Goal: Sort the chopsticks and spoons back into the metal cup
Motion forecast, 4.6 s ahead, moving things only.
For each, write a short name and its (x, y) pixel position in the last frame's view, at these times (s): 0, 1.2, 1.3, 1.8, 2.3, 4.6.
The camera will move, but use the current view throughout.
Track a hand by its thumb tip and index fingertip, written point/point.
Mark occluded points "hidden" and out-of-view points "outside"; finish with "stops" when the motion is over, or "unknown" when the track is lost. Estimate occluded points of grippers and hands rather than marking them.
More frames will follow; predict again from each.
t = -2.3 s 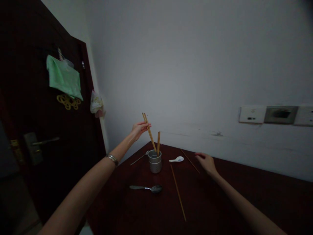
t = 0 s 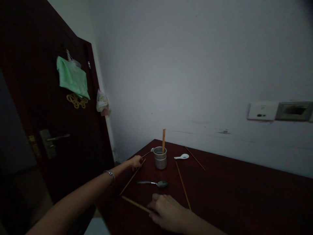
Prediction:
wooden chopstick: (133, 177) (138, 170) stops
wooden chopstick: (163, 142) (163, 141) (162, 140) (169, 121) (181, 137) hidden
wooden chopstick: (164, 142) (164, 142) (163, 140) (170, 121) (181, 138) (167, 157)
left hand: (142, 167)/(144, 163) (166, 139)/(164, 141) (165, 137)/(164, 139) (169, 112)/(169, 113) (180, 124)/(180, 125) unknown
right hand: (152, 216)/(151, 214) (186, 177)/(179, 175) (187, 174)/(180, 172) (190, 145)/(185, 145) (180, 143)/(179, 144) (171, 158)/(169, 158)

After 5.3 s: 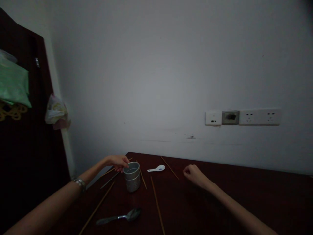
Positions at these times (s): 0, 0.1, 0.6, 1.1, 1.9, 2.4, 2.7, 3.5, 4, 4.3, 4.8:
wooden chopstick: (98, 206) (98, 206) (98, 206) (98, 206) (98, 206) (98, 206) (98, 206) (114, 193) (112, 196) stops
wooden chopstick: (157, 205) (157, 205) (157, 205) (157, 205) (157, 205) (157, 205) (157, 205) (155, 212) (157, 219) stops
metal cup: (132, 177) (131, 175) (143, 149) (150, 155) stops
left hand: (129, 168)/(128, 171) (129, 165)/(127, 168) (138, 146)/(137, 148) (146, 150)/(146, 151) (136, 156)/(135, 157) (107, 194)/(107, 189) (112, 195)/(111, 190) (125, 184)/(124, 185) (137, 165)/(138, 164) (175, 178)/(176, 175) (203, 203)/(199, 195)
right hand: (186, 172)/(184, 178) (193, 176)/(192, 182) (203, 182)/(200, 183) (204, 182)/(200, 184) (204, 183)/(200, 184) (190, 186)/(187, 190) (157, 212)/(161, 208) (155, 210)/(152, 190) (175, 203)/(169, 190) (196, 196)/(189, 187) (241, 214)/(234, 202)

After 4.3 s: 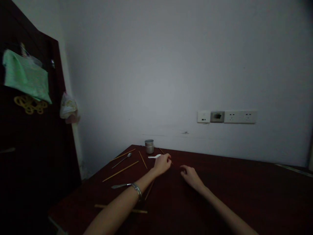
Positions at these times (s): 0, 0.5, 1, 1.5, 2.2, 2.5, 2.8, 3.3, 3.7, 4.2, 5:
left hand: (169, 159)/(170, 158) (188, 177)/(186, 173) (188, 175)/(187, 173) (189, 176)/(187, 174) (189, 176)/(188, 174) (189, 176)/(188, 173) (189, 176)/(188, 174) (189, 176)/(188, 174) (181, 163)/(182, 162) (134, 155)/(135, 157) (123, 170)/(122, 170)
right hand: (183, 172)/(179, 168) (214, 183)/(211, 177) (230, 192)/(229, 190) (230, 191)/(229, 188) (228, 188)/(227, 185) (228, 188)/(227, 185) (224, 186)/(221, 182) (218, 183)/(216, 178) (198, 172)/(196, 171) (164, 168)/(166, 173) (154, 169)/(157, 169)

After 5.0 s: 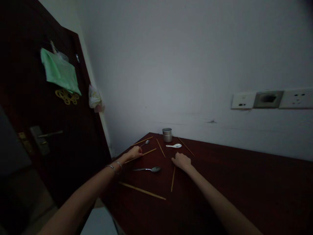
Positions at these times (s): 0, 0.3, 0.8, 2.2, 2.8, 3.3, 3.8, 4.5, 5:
wooden chopstick: (141, 155) (141, 155) (142, 147) (228, 185) (227, 189) (221, 190) (215, 194) stops
wooden chopstick: (174, 172) (175, 172) (178, 171) (233, 186) (232, 192) (224, 192) (218, 195) stops
left hand: (142, 155)/(141, 155) (141, 154)/(142, 155) (145, 145)/(145, 147) (232, 177)/(229, 175) (236, 184)/(228, 181) (225, 183)/(219, 184) (218, 185)/(211, 181) (218, 186)/(213, 183) (218, 185)/(213, 183)

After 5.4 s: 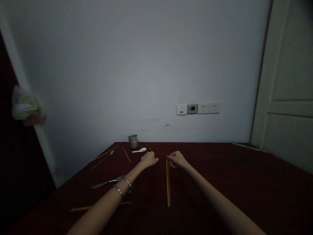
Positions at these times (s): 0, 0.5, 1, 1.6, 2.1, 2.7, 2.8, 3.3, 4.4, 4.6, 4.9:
wooden chopstick: (98, 207) (98, 207) (98, 207) (100, 202) (101, 201) (100, 202) (100, 200) (149, 163) (176, 151) stops
wooden chopstick: (105, 154) (105, 154) (105, 154) (104, 153) (105, 152) (104, 153) (104, 153) (102, 141) (175, 152) stops
left hand: (157, 159)/(154, 161) (124, 147)/(122, 152) (100, 153)/(99, 156) (99, 156)/(98, 156) (103, 156)/(103, 158) (102, 155)/(102, 157) (102, 154)/(101, 157) (104, 140)/(105, 140) (177, 154)/(177, 154) (177, 155)/(176, 154) (177, 157)/(176, 155)
right hand: (166, 157)/(168, 160) (148, 165)/(148, 167) (121, 190)/(118, 190) (103, 212)/(103, 205) (104, 211)/(104, 209) (106, 210)/(108, 207) (109, 208)/(111, 206) (154, 167)/(152, 168) (176, 150)/(176, 152) stops

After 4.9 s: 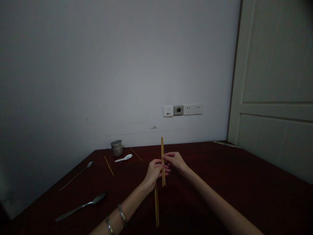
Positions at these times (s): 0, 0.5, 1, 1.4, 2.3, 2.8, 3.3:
wooden chopstick: (164, 161) (165, 164) (166, 184) (167, 189) (165, 190) stops
wooden chopstick: (162, 162) (164, 165) (164, 186) (165, 191) (163, 191) stops
left hand: (165, 164)/(164, 162) (168, 167)/(167, 166) (153, 168)/(150, 173) (156, 173)/(152, 179) stops
right hand: (162, 156)/(163, 158) (161, 154)/(162, 157) (161, 175)/(163, 176) (162, 181)/(163, 179) (160, 182)/(164, 178) (158, 180)/(161, 180) (158, 178)/(162, 177)

